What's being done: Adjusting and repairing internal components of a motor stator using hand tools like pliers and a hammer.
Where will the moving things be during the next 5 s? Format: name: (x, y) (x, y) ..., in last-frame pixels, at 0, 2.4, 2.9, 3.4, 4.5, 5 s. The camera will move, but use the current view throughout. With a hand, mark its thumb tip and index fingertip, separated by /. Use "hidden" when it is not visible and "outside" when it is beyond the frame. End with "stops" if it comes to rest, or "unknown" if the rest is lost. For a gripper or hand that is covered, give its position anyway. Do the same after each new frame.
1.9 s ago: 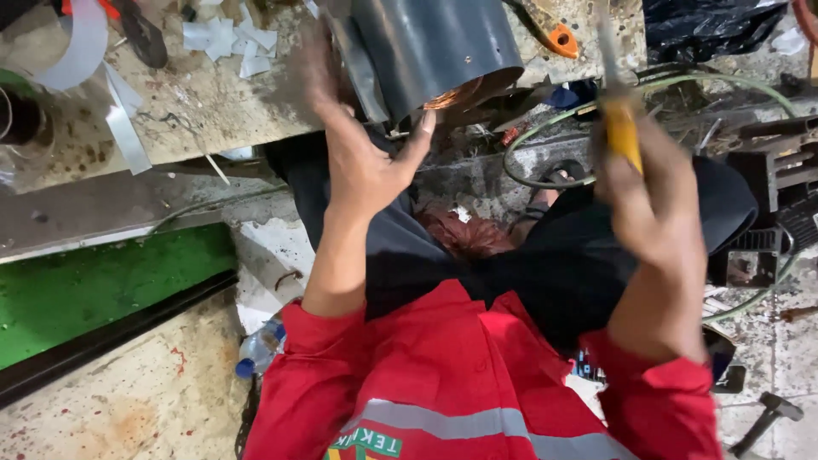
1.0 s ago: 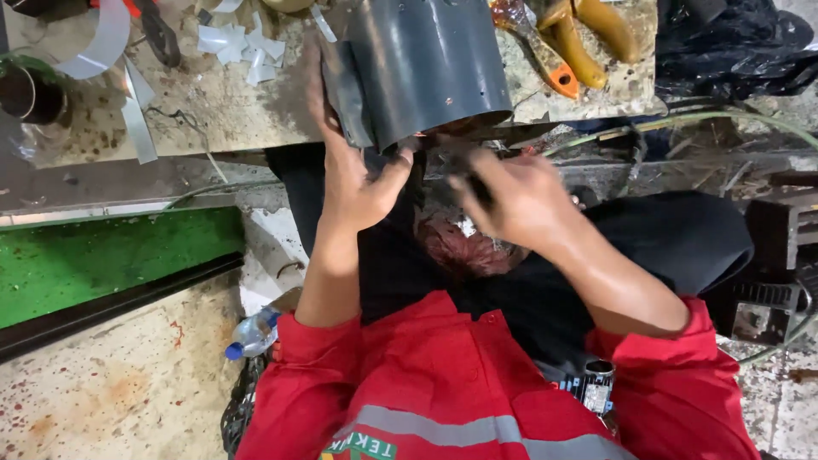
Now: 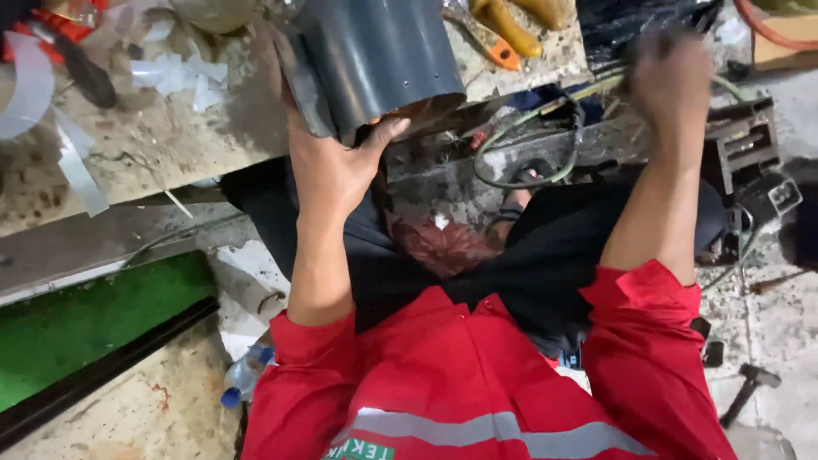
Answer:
dark grey motor stator housing: (377, 61) (396, 51) (388, 61) (397, 56) (384, 62) (377, 66)
metal air die grinder with green hose: hidden (544, 158) (443, 134) (442, 112) (438, 130) (441, 132)
right hand: (646, 45)/(644, 48) (522, 179)/(523, 149) (430, 157)/(442, 132) (421, 137)/(427, 128) (422, 151)/(443, 114) (423, 153)/(445, 117)

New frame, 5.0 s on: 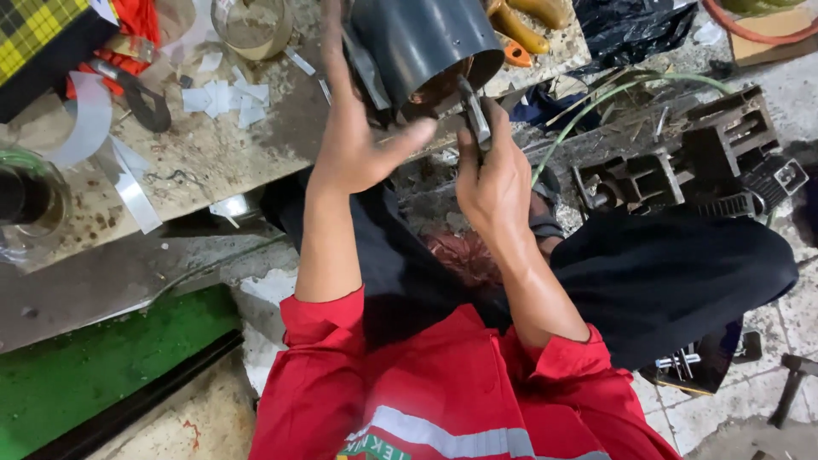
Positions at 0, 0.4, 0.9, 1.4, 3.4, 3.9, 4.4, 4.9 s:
dark grey motor stator housing: (422, 51) (431, 40) (431, 40) (431, 40) (434, 32) (444, 19) (438, 27) (438, 34)
metal air die grinder with green hose: (474, 115) (477, 121) (483, 130) (469, 138) hidden hidden hidden hidden
right hand: (459, 135)/(476, 102) (468, 139)/(474, 105) (475, 153)/(485, 110) (457, 163)/(474, 117) unknown

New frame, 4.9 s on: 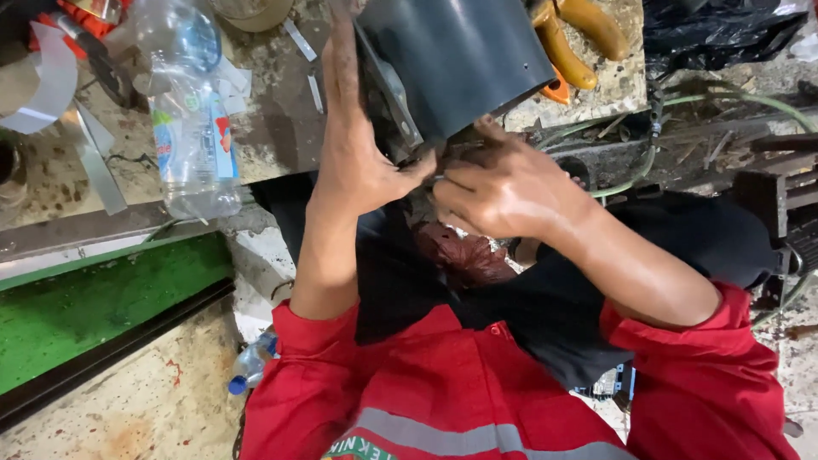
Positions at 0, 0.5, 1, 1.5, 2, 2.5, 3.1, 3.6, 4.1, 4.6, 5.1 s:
dark grey motor stator housing: (450, 66) (456, 64) (444, 77) (431, 74) (447, 71) (453, 62) (451, 69) (451, 74) stops
yellow-handled pliers: (571, 28) (571, 28) (571, 28) (595, 32) (622, 37) (674, 58) (552, 182) (602, 44) (602, 44) (602, 44) (604, 59)
left hand: (445, 135)/(349, 42) (454, 133)/(352, 41) (434, 138)/(374, 6) (445, 115)/(336, 115) (453, 124)/(431, 88) (461, 122)/(353, 50) (456, 142)/(373, 66) (452, 135)/(380, 58) (452, 138)/(371, 59) (449, 138)/(376, 67) (457, 136)/(372, 87)
right hand: (430, 195)/(454, 200) (432, 200)/(457, 201) (586, 79)/(586, 78) unknown

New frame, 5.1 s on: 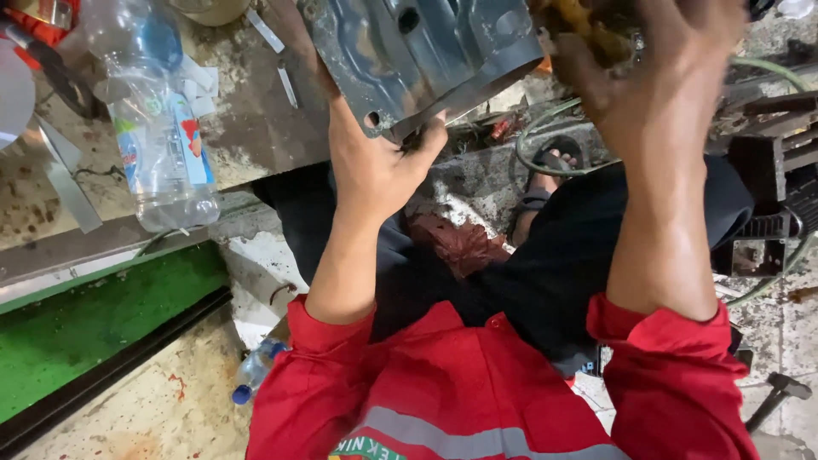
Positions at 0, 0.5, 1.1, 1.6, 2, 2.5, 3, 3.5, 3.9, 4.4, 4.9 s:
dark grey motor stator housing: (424, 57) (425, 53) (407, 62) (409, 63) (412, 64) (425, 62) (429, 57) (449, 57) (455, 57) (454, 58) (444, 56)
yellow-handled pliers: (588, 26) (663, 76) (518, 157) (511, 154) (512, 153) (510, 155) (499, 157) (508, 168) (498, 163) (494, 159) (487, 160)
left hand: (440, 121)/(346, 77) (439, 126)/(384, 89) (434, 122)/(422, 120) (443, 122)/(422, 101) (443, 120)/(426, 97) (441, 124)/(410, 88) (442, 129)/(396, 77) (457, 147)/(344, 66) (462, 141)/(336, 55) (463, 144)/(332, 63) (452, 138)/(332, 59)
right hand: (565, 17)/outside (691, 110)/(630, 137) (544, 163)/(505, 195) (540, 157)/(501, 190) (542, 150)/(488, 182) (538, 154)/(482, 176) (526, 168)/(518, 218) (523, 176)/(501, 188) (477, 181)/(485, 192) (459, 160)/(485, 169) (464, 170)/(477, 182)

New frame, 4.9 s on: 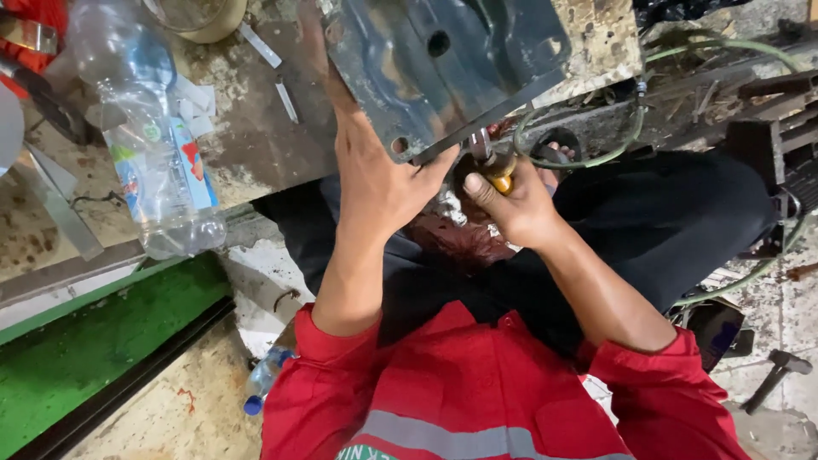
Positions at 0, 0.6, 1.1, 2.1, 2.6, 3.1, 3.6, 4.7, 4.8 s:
dark grey motor stator housing: (445, 64) (437, 66) (434, 68) (424, 68) (429, 76) (431, 71) (472, 66) (456, 77) (455, 76)
yellow-handled pliers: (492, 166) (510, 157) (498, 159) (481, 148) (545, 213) (529, 193) (617, 71) (633, 58) (633, 58)
left hand: (456, 145)/(332, 73) (454, 139)/(332, 78) (452, 140)/(349, 82) (445, 134)/(400, 97) (455, 133)/(410, 107) (448, 147)/(373, 95) (474, 172)/(345, 79) (459, 178)/(354, 99) (460, 181)/(344, 91)
right hand: (469, 177)/(482, 187) (502, 188)/(541, 120) (485, 190)/(512, 161) (457, 169)/(481, 190) (544, 239)/(553, 212) (515, 206)/(525, 169) (586, 62)/(626, 13) (511, 99)/(499, 112) (540, 102)/(499, 105)

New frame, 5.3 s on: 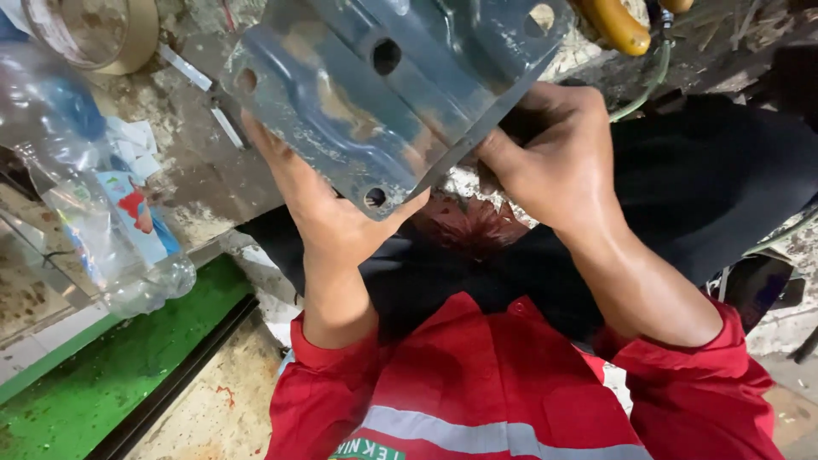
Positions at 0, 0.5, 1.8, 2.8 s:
dark grey motor stator housing: (394, 83) (392, 87) (380, 85) (376, 90)
left hand: (430, 191)/(282, 149) (431, 194)/(278, 151) (426, 182)/(269, 130) (412, 178)/(264, 120)
right hand: (458, 115)/(458, 126) (428, 114)/(479, 144) (434, 108)/(470, 147) (469, 163)/(459, 151)

